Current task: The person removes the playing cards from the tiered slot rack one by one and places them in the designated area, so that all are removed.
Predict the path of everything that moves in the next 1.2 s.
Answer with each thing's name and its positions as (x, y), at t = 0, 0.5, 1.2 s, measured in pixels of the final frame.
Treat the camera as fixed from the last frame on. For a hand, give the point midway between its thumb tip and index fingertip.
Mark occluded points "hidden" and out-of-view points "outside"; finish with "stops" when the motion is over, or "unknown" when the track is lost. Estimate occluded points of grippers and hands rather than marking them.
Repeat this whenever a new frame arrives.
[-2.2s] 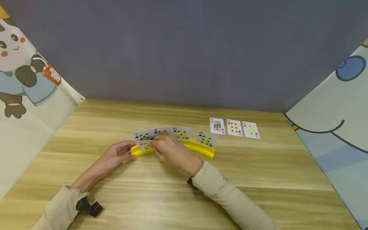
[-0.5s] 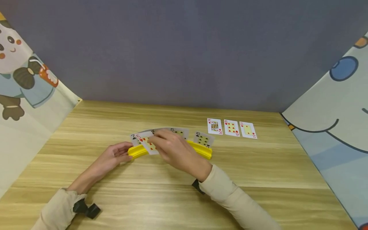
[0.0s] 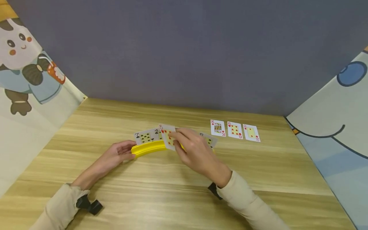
five of hearts card: (171, 138) (181, 131) (210, 118)
right hand: (172, 140) (186, 135) (217, 122)

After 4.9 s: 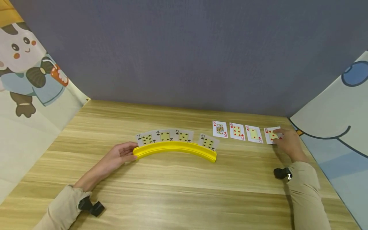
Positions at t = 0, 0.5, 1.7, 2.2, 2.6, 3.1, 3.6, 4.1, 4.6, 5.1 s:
six of spades card: (208, 143) (208, 143) (208, 143) (208, 143) (208, 143) (208, 143) (210, 141) (214, 138) (224, 135) (230, 136)
right hand: (278, 136) (277, 138) (274, 132) (257, 124) (233, 134) (222, 146) (220, 146) (223, 141) (234, 136) (236, 137)

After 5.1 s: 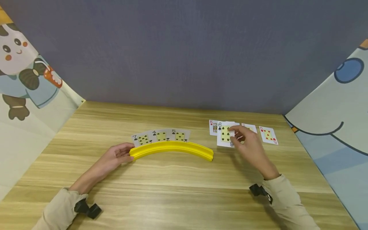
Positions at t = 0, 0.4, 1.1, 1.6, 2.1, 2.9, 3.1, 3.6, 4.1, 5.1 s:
six of spades card: (227, 134) (223, 141) (219, 148) stops
right hand: (232, 135) (228, 142) (224, 150) (224, 151) (224, 151) (216, 146) (210, 146) (195, 142) (189, 141) (193, 137)

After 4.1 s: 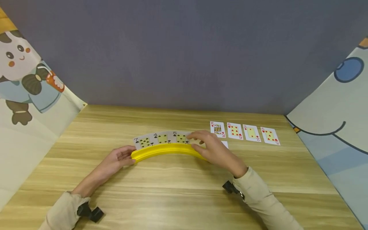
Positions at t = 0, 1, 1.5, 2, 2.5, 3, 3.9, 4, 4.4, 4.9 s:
five of spades card: (182, 138) (187, 135) (193, 139) (204, 139) (216, 139) (227, 139) (241, 142) (241, 143) (240, 149) (239, 150)
right hand: (190, 143) (194, 139) (198, 136) (210, 138) (222, 138) (234, 138) (247, 140) (247, 142) (245, 150) (245, 152)

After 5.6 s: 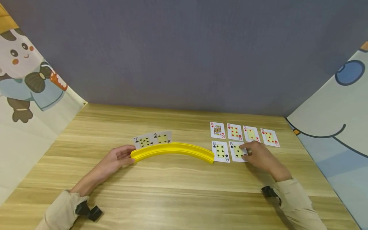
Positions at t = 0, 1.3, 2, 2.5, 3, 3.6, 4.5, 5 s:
four of spades card: (163, 139) (163, 139) (163, 139) (163, 139) (163, 138) (172, 133) (182, 134) (192, 136)
right hand: (243, 154) (232, 145) (200, 144) (178, 143) (170, 147) (175, 139) (188, 136) (197, 139)

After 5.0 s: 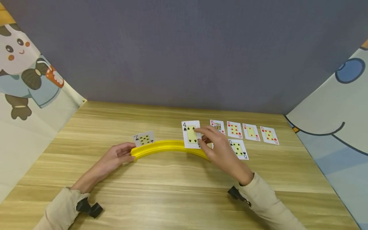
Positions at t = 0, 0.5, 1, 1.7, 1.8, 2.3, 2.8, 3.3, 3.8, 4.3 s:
four of spades card: (192, 134) (205, 137) (221, 137) (237, 136) (240, 135) (249, 134) (254, 138) (258, 145) (258, 151) (259, 152)
right hand: (198, 137) (211, 139) (228, 140) (245, 138) (247, 138) (256, 136) (261, 138) (265, 144) (264, 152) (263, 155)

